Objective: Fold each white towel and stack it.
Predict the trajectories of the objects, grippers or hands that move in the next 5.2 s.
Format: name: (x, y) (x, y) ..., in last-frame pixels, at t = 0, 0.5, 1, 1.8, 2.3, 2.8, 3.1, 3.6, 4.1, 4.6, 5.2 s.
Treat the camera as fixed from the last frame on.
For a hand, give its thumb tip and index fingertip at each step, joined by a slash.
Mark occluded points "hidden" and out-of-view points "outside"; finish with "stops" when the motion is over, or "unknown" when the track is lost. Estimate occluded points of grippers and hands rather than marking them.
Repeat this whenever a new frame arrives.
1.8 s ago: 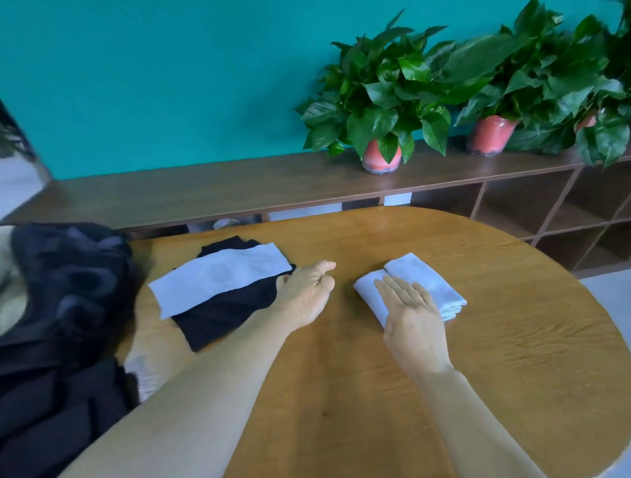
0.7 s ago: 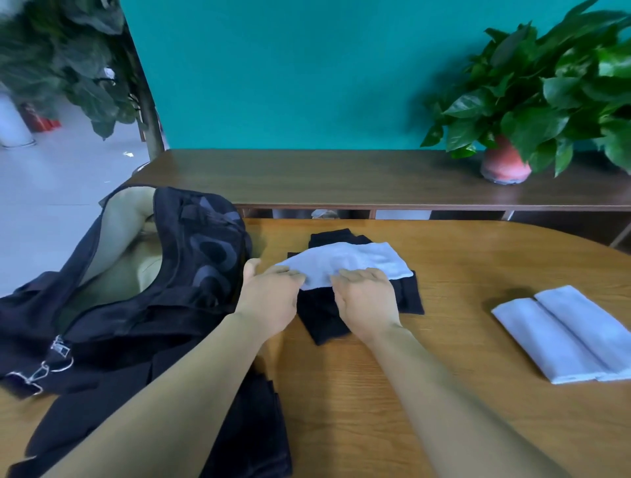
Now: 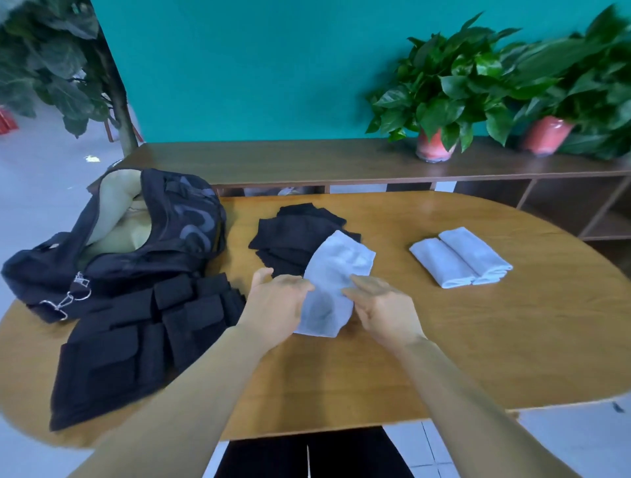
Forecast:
white towel: (332, 283) (365, 333) (361, 337) (364, 337) (364, 337) (364, 337) (364, 337) (364, 334) (361, 326) (356, 319) (357, 320)
left hand: (288, 297)/(313, 279) (342, 331)/(350, 332) (360, 381)/(343, 326) (352, 299)/(346, 263) (353, 304)/(331, 277) (345, 306)/(332, 274) (345, 337)/(350, 320) (365, 423)/(361, 389) (354, 356)/(338, 372) (336, 337)/(325, 363) (335, 340)/(327, 333)
right hand: (360, 313)/(347, 300) (409, 352)/(390, 333) (372, 374)/(383, 323) (364, 294)/(362, 263) (360, 302)/(374, 274) (378, 304)/(393, 276) (393, 337)/(391, 311) (389, 412)/(380, 377) (392, 369)/(399, 378) (384, 330)/(391, 341) (391, 331)/(399, 331)

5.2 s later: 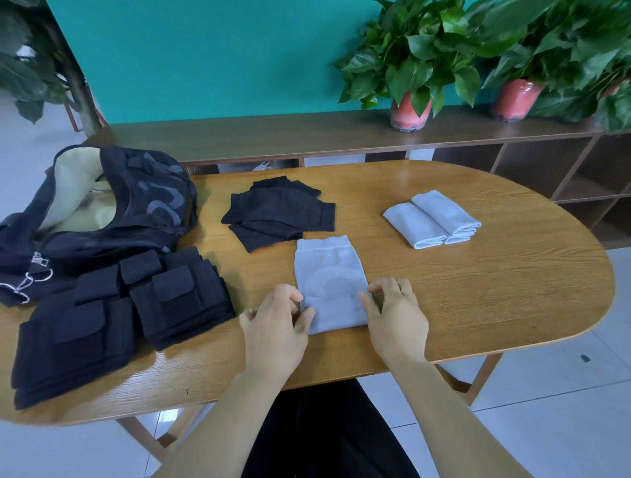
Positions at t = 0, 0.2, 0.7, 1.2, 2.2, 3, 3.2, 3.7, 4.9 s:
white towel: (331, 284) (330, 282) (334, 281) (344, 288) (341, 282) (342, 287) (335, 285) stops
left hand: (308, 302)/(299, 295) (320, 314)/(328, 304) (321, 313)/(310, 295) (306, 302)/(304, 275) (337, 288)/(338, 279) (331, 296)/(348, 274) (358, 299)/(355, 284) (333, 305)/(331, 298) (320, 312)/(312, 322)
right hand: (364, 291)/(371, 290) (353, 314)/(347, 302) (347, 328)/(345, 308) (333, 340)/(329, 330) (389, 297)/(365, 279) (395, 298)/(376, 291) (387, 290)/(361, 284) (394, 336)/(380, 325) (366, 319)/(364, 311)

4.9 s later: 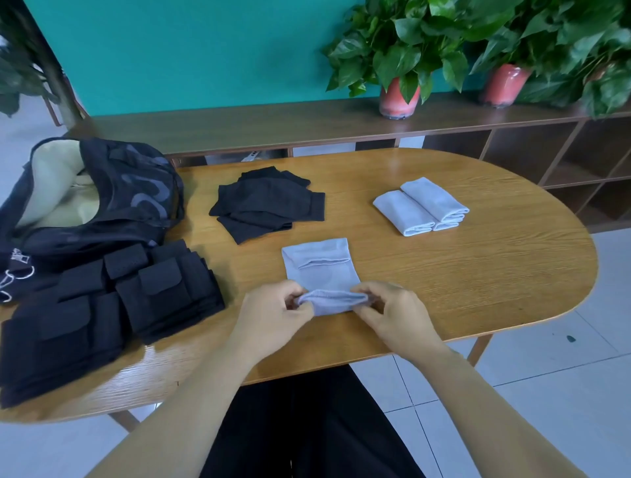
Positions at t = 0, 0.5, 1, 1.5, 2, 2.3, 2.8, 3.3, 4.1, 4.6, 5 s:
left hand: (310, 301)/(302, 311) (304, 271)/(292, 294) (298, 267)/(281, 280) (313, 307)/(313, 283) (309, 322)/(305, 287) (313, 294)/(306, 298) (321, 330)/(326, 288) (304, 267)/(296, 281) (295, 250)/(293, 260) (312, 274)/(308, 245) (286, 259)/(284, 247)
right hand: (356, 307)/(355, 299) (347, 271)/(364, 289) (356, 271)/(367, 272) (329, 309)/(340, 288) (350, 298)/(358, 278) (350, 308)/(334, 290) (352, 312)/(342, 308) (354, 267)/(369, 281) (365, 249)/(368, 256) (335, 285)/(336, 248) (366, 260)/(376, 245)

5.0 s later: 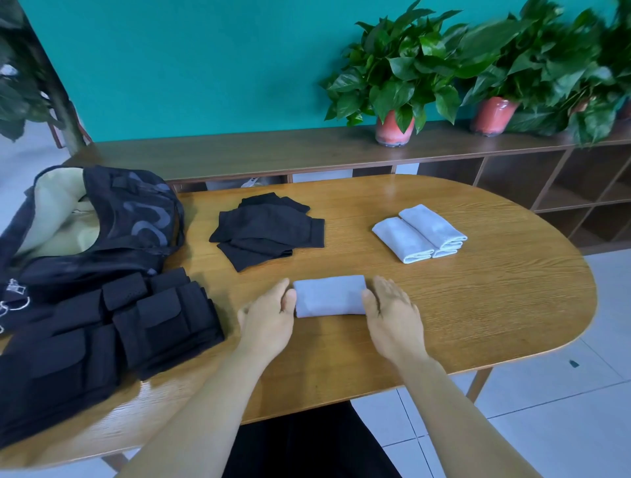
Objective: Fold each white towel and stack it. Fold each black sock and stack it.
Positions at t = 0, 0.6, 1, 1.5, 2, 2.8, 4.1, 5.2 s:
white towel: (330, 296) (332, 297) (341, 289) (403, 247) (408, 227) stops
black sock: (269, 226) (269, 226) (269, 226) (269, 226) (269, 226) (269, 226) (269, 226) (292, 281)
left hand: (287, 288)/(284, 275) (304, 284)/(294, 299) (312, 275)/(307, 282) (368, 226)/(380, 224) (382, 213)/(399, 204) (392, 214)/(403, 213) (277, 253)/(272, 233) (262, 263)/(252, 250)
right hand: (367, 289)/(377, 273) (351, 286)/(364, 291) (368, 284)/(373, 282) (436, 251)/(446, 243) (431, 230)/(436, 237) (416, 238)/(419, 237) (316, 258)/(315, 242) (304, 314)/(313, 329)

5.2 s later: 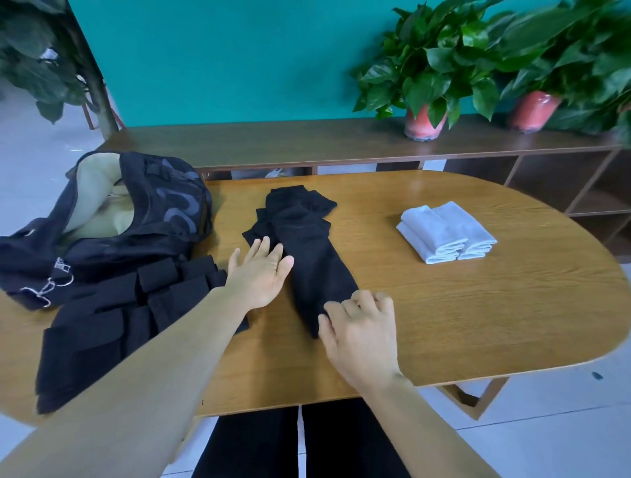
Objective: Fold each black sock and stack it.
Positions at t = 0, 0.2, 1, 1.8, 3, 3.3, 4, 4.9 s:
black sock: (317, 276) (313, 278) (334, 305) (335, 309) (335, 309) (336, 310) (333, 293) (332, 290)
left hand: (288, 256)/(278, 242) (302, 270)/(291, 243) (324, 343)/(315, 300) (333, 287)/(318, 255) (335, 346)/(330, 342) (335, 371)/(333, 354) (324, 314)/(307, 336) (306, 306)/(294, 290)
right hand: (329, 309)/(336, 325) (335, 295)/(333, 267) (353, 355)/(365, 311) (328, 276)/(328, 249) (371, 349)/(360, 326) (363, 376)/(359, 349) (363, 315)/(367, 332) (368, 295)/(378, 299)

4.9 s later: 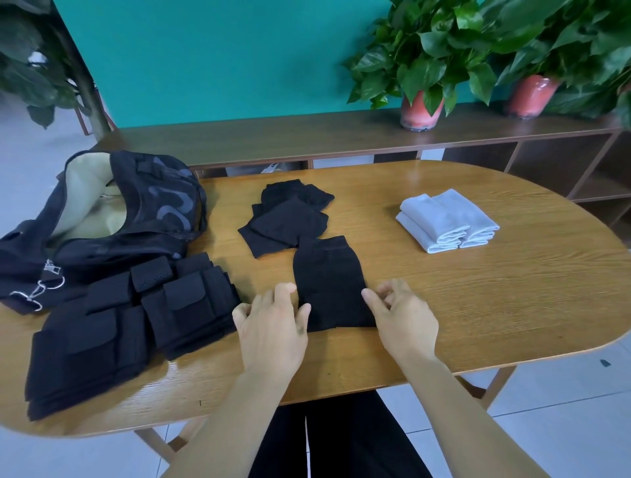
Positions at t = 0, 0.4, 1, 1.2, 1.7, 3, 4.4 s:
black sock: (331, 283) (330, 285) (332, 284) (338, 290) (334, 284) (333, 301) (328, 317)
left hand: (305, 300)/(292, 285) (324, 324)/(324, 287) (309, 314)/(312, 285) (325, 295)/(319, 276) (355, 295)/(337, 294) (362, 304)/(345, 300) (329, 326)/(328, 297)
right hand: (368, 286)/(379, 290) (350, 330)/(344, 292) (357, 327)/(353, 293) (371, 289)/(362, 275) (361, 275)/(343, 261) (381, 289)/(360, 283) (361, 332)/(354, 327)

